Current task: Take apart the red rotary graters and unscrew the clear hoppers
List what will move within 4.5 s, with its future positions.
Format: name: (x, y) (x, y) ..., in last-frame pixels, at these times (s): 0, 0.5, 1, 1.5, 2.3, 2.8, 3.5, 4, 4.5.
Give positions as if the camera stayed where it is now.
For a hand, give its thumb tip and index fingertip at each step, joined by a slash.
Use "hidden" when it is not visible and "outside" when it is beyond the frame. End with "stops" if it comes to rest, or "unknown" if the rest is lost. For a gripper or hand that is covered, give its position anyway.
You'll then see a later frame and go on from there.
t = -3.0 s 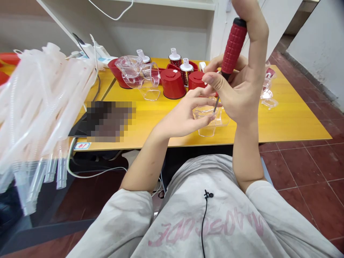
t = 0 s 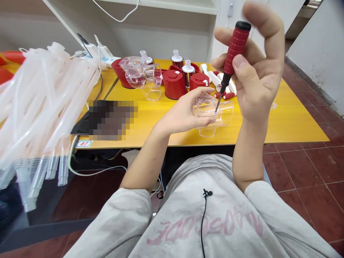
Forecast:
red-handled screwdriver: (232, 60) (228, 62) (234, 61) (229, 62) (235, 62) (234, 58) (227, 61) (227, 62) (241, 64)
left hand: (214, 123)/(215, 93) (214, 122)/(216, 96) (214, 122)/(217, 94) (213, 121)/(217, 97) (217, 122)/(219, 99) (225, 107)/(225, 103) (231, 101)/(215, 104) (230, 103)/(214, 106) (218, 103)/(216, 109)
right hand: (244, 62)/(252, 9) (245, 74)/(236, 5) (245, 66)/(249, 2) (229, 71)/(231, 17) (264, 63)/(253, 10) (258, 67)/(260, 2) (227, 104)/(230, 51) (228, 108)/(231, 61) (223, 95)/(221, 77)

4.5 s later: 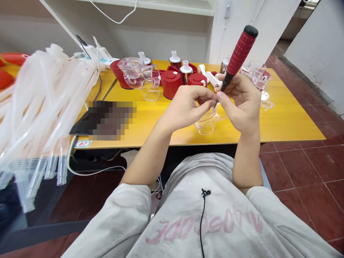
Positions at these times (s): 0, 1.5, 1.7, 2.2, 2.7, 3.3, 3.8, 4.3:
red-handled screwdriver: (235, 64) (234, 63) (230, 61) (225, 59) (227, 60) (231, 61) (234, 59) (247, 53)
left hand: (214, 103)/(212, 108) (216, 118)/(215, 96) (217, 117)/(213, 98) (215, 117)/(213, 99) (216, 117)/(213, 98) (216, 117)/(213, 92) (216, 118)/(214, 92) (218, 113)/(212, 97)
right hand: (218, 95)/(217, 77) (224, 94)/(219, 71) (220, 93)/(214, 74) (212, 98)/(211, 83) (216, 98)/(215, 72) (219, 98)/(217, 70) (220, 98)/(223, 63) (227, 93)/(237, 49)

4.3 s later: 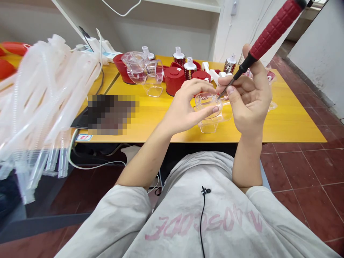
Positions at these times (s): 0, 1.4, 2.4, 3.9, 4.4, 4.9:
red-handled screwdriver: (257, 50) (250, 52) (232, 49) (233, 49) (236, 52) (236, 51)
left hand: (223, 111)/(217, 95) (196, 109)/(194, 112) (217, 114)/(213, 91) stops
right hand: (234, 90)/(246, 46) (230, 84)/(231, 62) (219, 86)/(220, 62) (214, 77)/(220, 60) (215, 75)/(219, 54) (216, 76)/(220, 52)

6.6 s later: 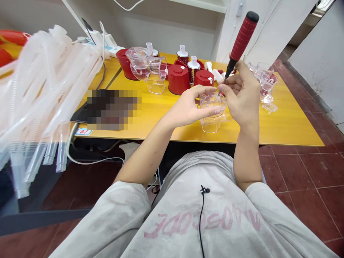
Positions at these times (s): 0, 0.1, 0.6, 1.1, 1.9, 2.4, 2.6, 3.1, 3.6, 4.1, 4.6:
red-handled screwdriver: (237, 52) (241, 52) (239, 51) (239, 51) (242, 53) (243, 57) (243, 56) (241, 55) (235, 50) (237, 51) (245, 49)
left hand: (220, 114)/(219, 93) (220, 114)/(219, 92) (221, 114)/(219, 92) (221, 113)/(218, 92) (222, 114)/(220, 91) (220, 119)/(219, 92) (219, 120)/(219, 92) stops
right hand: (217, 80)/(222, 65) (218, 79)/(222, 65) (215, 80)/(221, 67) (214, 81)/(219, 78) (222, 84)/(223, 65) (216, 80)/(220, 70) (218, 78)/(220, 61) (217, 82)/(217, 68) (219, 83)/(217, 64) (219, 85)/(218, 70) (223, 83)/(223, 66)

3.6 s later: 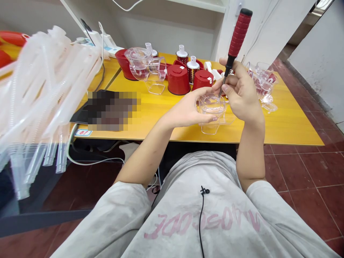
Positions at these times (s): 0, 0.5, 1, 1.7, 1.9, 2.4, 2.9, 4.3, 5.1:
red-handled screwdriver: (234, 49) (236, 51) (244, 49) (241, 52) (241, 52) (234, 51) stops
right hand: (218, 83)/(217, 64) (218, 85)/(218, 70) (222, 83)/(223, 66) (220, 84)/(222, 67) (220, 85)/(222, 67) (218, 86)/(221, 65) (219, 87)/(221, 76) (212, 87)/(223, 85) (217, 87)/(217, 66)

